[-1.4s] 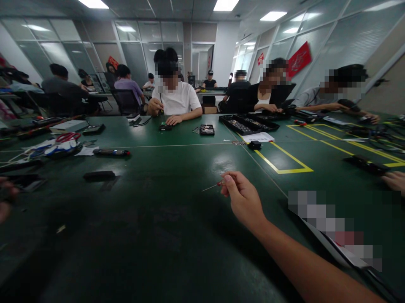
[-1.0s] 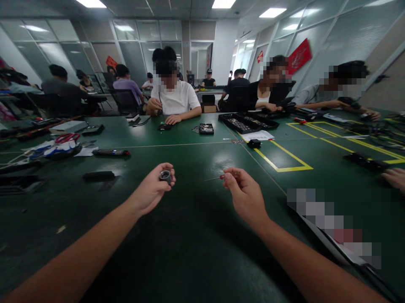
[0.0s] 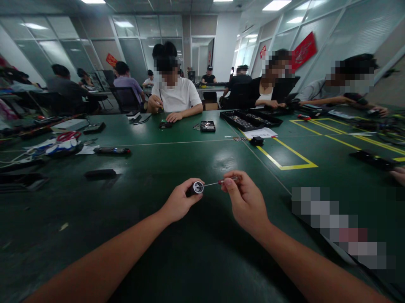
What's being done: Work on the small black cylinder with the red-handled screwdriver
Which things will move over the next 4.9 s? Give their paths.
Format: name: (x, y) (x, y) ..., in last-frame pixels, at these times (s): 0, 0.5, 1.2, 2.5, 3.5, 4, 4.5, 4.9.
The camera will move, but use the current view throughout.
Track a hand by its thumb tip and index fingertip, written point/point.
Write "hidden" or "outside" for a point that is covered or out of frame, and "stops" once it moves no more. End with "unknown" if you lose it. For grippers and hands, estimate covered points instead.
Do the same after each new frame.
right hand: (225, 179)/(222, 179) (228, 180)/(216, 186) (223, 183)/(218, 179) (225, 178)/(219, 176) (228, 174)/(222, 178) (221, 178)/(217, 179) (223, 177)/(219, 179) (229, 176)/(224, 177)

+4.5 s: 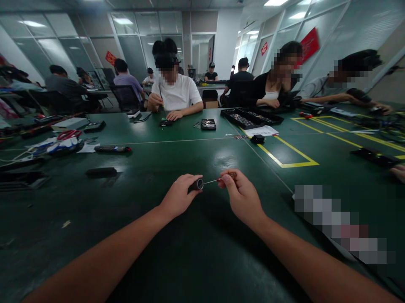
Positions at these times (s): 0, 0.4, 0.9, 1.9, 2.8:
small black cylinder with silver rim: (197, 184) (197, 184) (197, 184) (195, 183) (197, 199)
small round metal insert: hidden hidden (200, 184) (202, 200) hidden
left hand: (200, 190)/(203, 177) (199, 190)/(202, 177) (199, 190)/(202, 177) (197, 188)/(200, 178) (200, 202)/(202, 197)

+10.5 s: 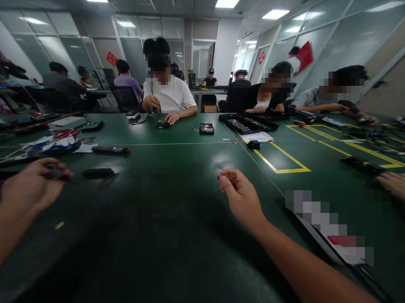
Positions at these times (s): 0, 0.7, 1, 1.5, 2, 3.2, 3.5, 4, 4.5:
red-handled screwdriver: (220, 177) (230, 184) (226, 182) (222, 182) (219, 182) (219, 188) (217, 184) (221, 178) (218, 181)
right hand: (221, 176)/(219, 175) (238, 170)/(234, 178) (233, 176)/(228, 178) (226, 176)/(223, 177) (223, 179)/(221, 180) (223, 180)/(217, 186) (223, 180)/(218, 180) (231, 170)/(227, 174) (226, 175)/(221, 178)

